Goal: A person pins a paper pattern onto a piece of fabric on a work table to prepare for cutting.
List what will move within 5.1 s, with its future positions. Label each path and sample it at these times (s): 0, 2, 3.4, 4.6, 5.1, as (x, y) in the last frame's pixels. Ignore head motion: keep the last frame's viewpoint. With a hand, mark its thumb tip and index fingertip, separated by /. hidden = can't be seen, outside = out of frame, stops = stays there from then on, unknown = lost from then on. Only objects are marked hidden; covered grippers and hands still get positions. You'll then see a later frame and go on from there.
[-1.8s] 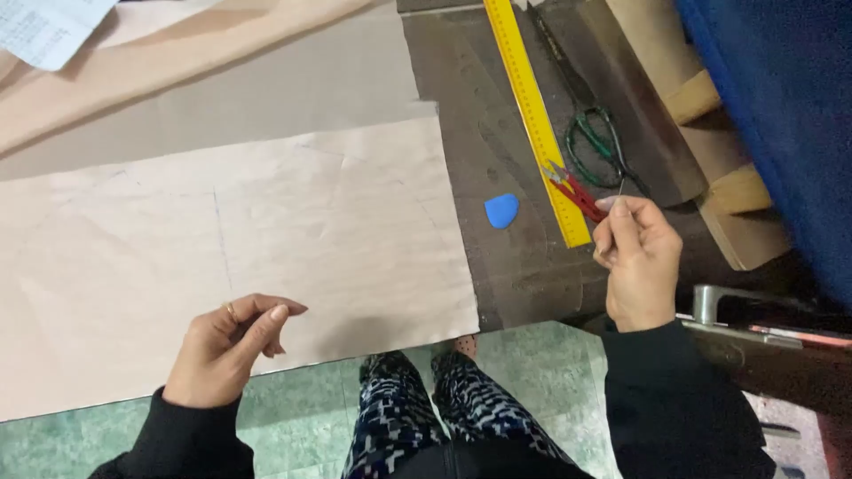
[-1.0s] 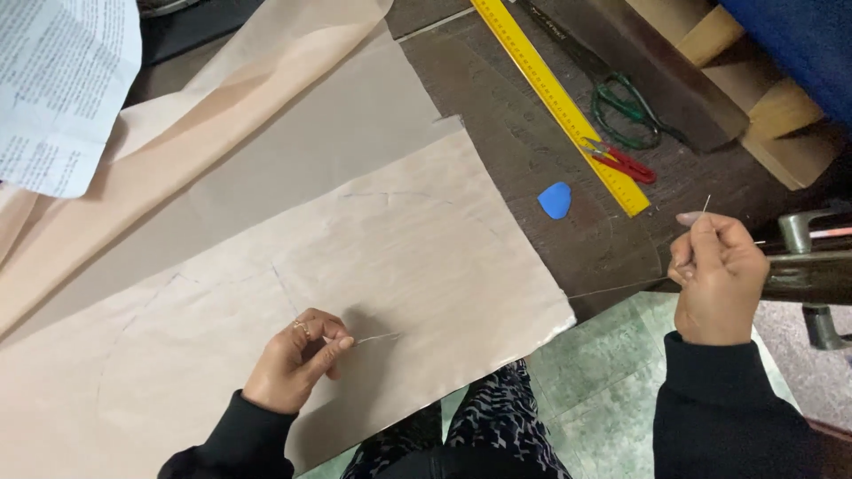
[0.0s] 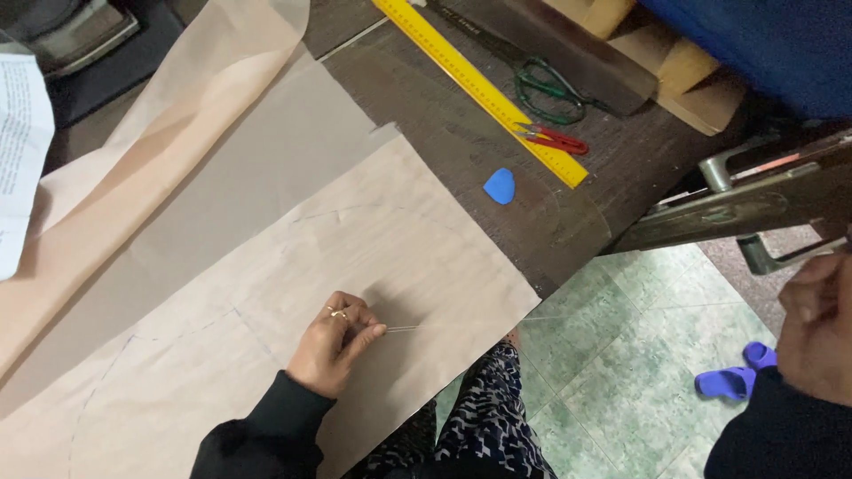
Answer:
sewing needle with white thread: hidden hidden hidden (523, 280) (556, 270)
left hand: (379, 328)/(377, 331) (452, 308)/(433, 312) (420, 305)/(395, 315) (508, 317)/(503, 260) (426, 291)/(418, 248)

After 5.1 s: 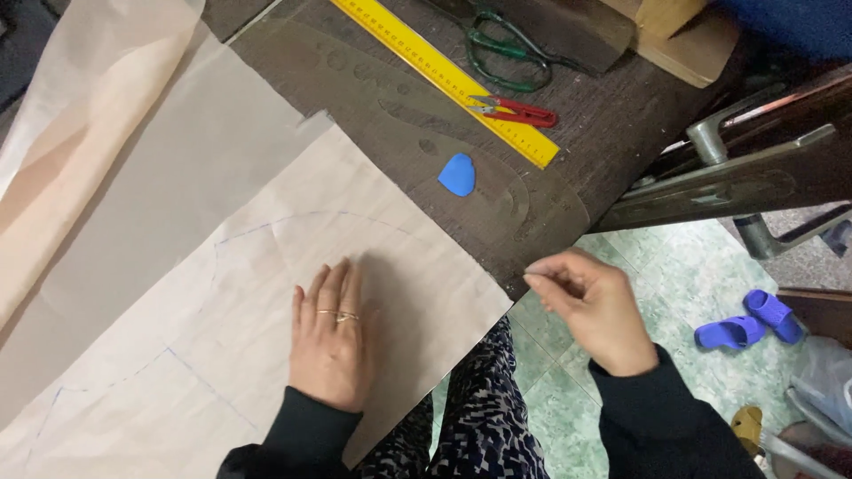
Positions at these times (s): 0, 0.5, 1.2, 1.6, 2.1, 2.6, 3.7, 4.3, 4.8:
sewing needle with white thread: (522, 271) (472, 280) (478, 274) (499, 255) (493, 265) (507, 256) (497, 279) (475, 279) (474, 279)
left hand: (375, 310)/(358, 265) (457, 341)/(454, 283) (313, 309)/(294, 308) (376, 311)/(370, 264) (441, 303)/(416, 291) (399, 359)/(386, 357) (452, 301)/(443, 245) (472, 342)/(460, 280) (467, 332)/(461, 277)
right hand: (530, 284)/(528, 277) (489, 294)/(485, 292) (490, 292)/(487, 291) (511, 275)/(511, 272) (503, 282)/(505, 272) (521, 274)/(523, 273) (505, 287)/(505, 281) (485, 287)/(488, 290) (487, 289)/(487, 289)

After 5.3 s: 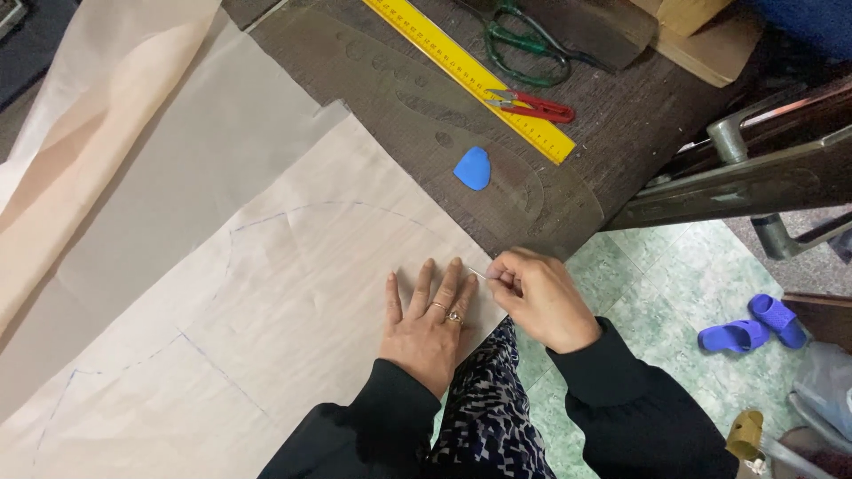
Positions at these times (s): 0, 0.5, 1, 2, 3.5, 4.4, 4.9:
right hand: (494, 286)/(495, 287) (493, 285)/(498, 289) (493, 281)/(496, 286) (498, 281)/(496, 281) (489, 280)/(488, 278) stops

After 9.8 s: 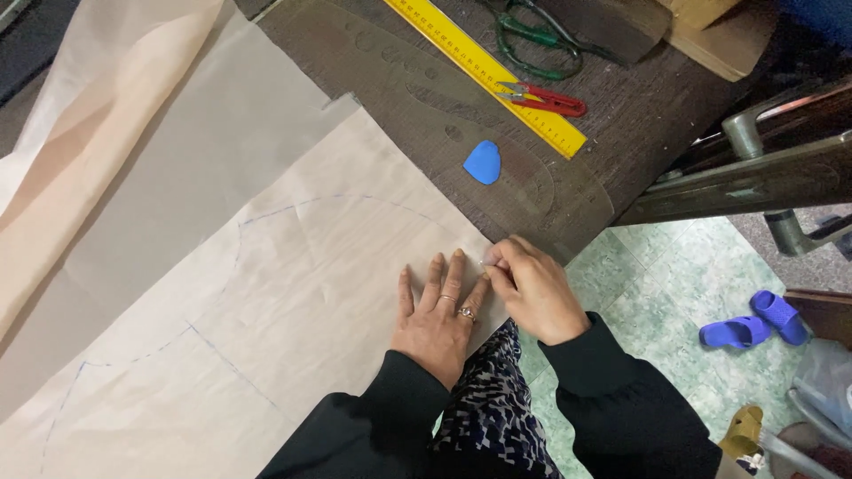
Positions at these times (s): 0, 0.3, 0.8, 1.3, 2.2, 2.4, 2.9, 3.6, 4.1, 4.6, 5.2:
sewing needle with white thread: (483, 263) (484, 263) (482, 263) (482, 263) (482, 257) (473, 244) (458, 236) (433, 221) (444, 231) (444, 234) (442, 228)
left hand: (475, 328)/(487, 279) (472, 326)/(487, 280) (474, 328)/(487, 279) (470, 328)/(487, 279) (469, 327)/(486, 279) (469, 328)/(486, 281) (473, 328)/(488, 280) (476, 327)/(493, 276) (482, 317)/(488, 282) (539, 294)/(535, 286) (437, 349)/(422, 334)
right hand: (490, 271)/(490, 265) (497, 272)/(494, 266) (492, 273)/(492, 266) (488, 272)/(490, 264) (491, 262)/(490, 253) (483, 252)/(478, 240) (466, 250)/(470, 246) (447, 229)/(454, 228) (458, 236)/(447, 229) (453, 240)/(451, 239) (452, 230)/(456, 234)

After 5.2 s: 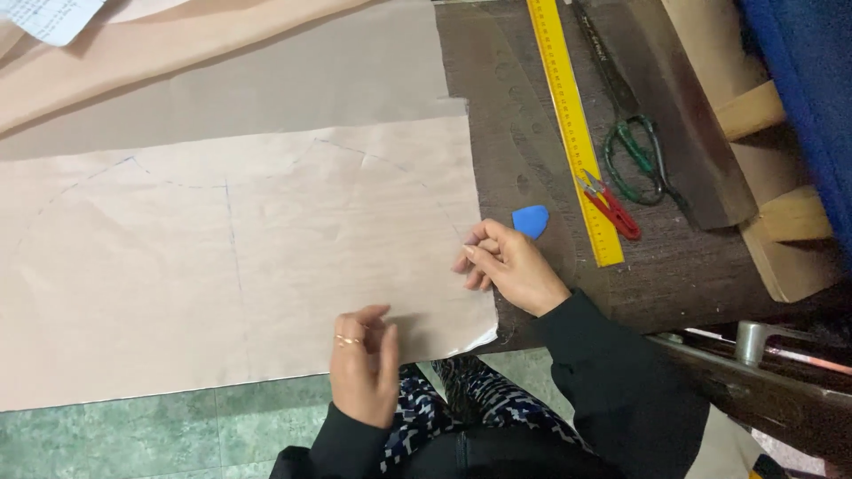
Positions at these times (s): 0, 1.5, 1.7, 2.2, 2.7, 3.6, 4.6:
left hand: (393, 330)/(390, 311) (472, 344)/(464, 348) (460, 335)/(452, 341) (507, 320)/(502, 313) (446, 286)/(445, 281) (480, 356)/(477, 352) (366, 324)/(361, 321)

